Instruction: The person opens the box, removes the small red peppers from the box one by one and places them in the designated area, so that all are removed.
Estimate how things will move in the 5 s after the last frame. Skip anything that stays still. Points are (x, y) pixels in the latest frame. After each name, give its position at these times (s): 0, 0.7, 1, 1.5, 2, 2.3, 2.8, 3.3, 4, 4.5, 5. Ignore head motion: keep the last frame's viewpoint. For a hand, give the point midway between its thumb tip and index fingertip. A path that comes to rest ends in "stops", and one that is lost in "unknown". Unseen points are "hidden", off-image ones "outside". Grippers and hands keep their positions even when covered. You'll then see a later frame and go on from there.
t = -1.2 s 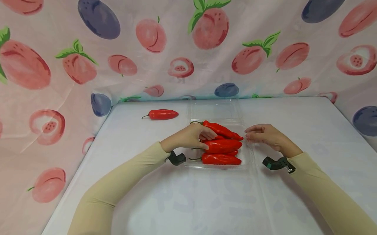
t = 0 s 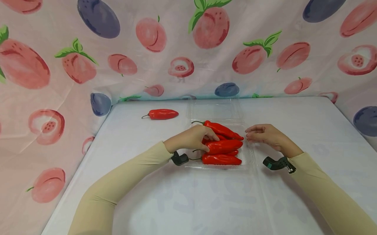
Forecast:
red pepper: (223, 146) (224, 147) (224, 146) (225, 146) (227, 148) (228, 148) (227, 148) (227, 150) (225, 145) (219, 138) (205, 124)
left hand: (215, 146) (216, 148) (217, 148) (218, 147) (218, 147) (218, 148) (217, 147) (217, 145) (214, 141) (207, 134) (192, 123)

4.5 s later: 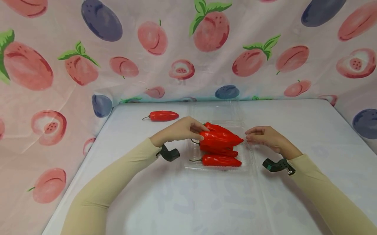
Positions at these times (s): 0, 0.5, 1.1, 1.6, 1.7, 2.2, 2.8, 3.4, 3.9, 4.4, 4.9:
red pepper: (219, 140) (205, 126) (190, 116) (176, 111) (174, 109) (166, 111) (164, 118) (163, 120) (161, 122) stops
left hand: (207, 135) (192, 124) (177, 117) (164, 111) (162, 110) (156, 112) (154, 117) (153, 119) (152, 121) stops

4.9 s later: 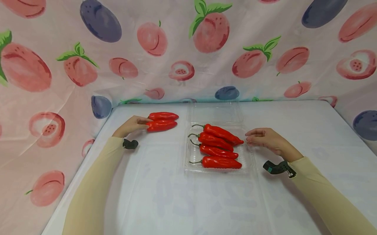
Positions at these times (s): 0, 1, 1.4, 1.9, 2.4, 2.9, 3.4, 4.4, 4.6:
left hand: (152, 124) (151, 123) (152, 123) (152, 122) (149, 118) (148, 115) (155, 116) (176, 123) (181, 125)

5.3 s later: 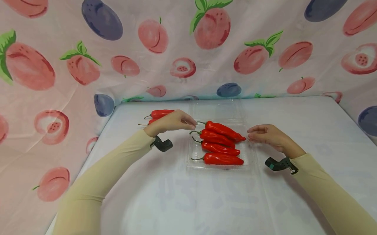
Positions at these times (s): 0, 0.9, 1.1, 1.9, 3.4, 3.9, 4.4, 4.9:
left hand: (196, 127) (204, 132) (205, 132) (207, 135) (207, 136) (207, 139) stops

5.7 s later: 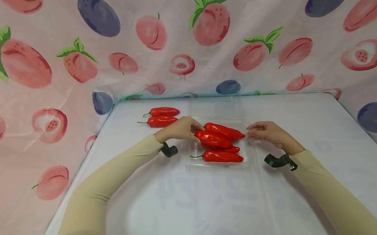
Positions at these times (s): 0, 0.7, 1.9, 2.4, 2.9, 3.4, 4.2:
red pepper: (213, 138) (213, 139) (198, 128) (188, 121) (174, 115) (162, 113) (159, 120)
left hand: (204, 137) (204, 136) (189, 126) (178, 120) (164, 115) (152, 114) (149, 120)

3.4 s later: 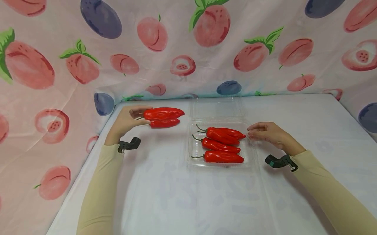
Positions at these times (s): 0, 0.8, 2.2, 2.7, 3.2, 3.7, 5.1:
red pepper: (163, 114) (160, 121) (160, 127) stops
left hand: (153, 115) (150, 121) (152, 128) stops

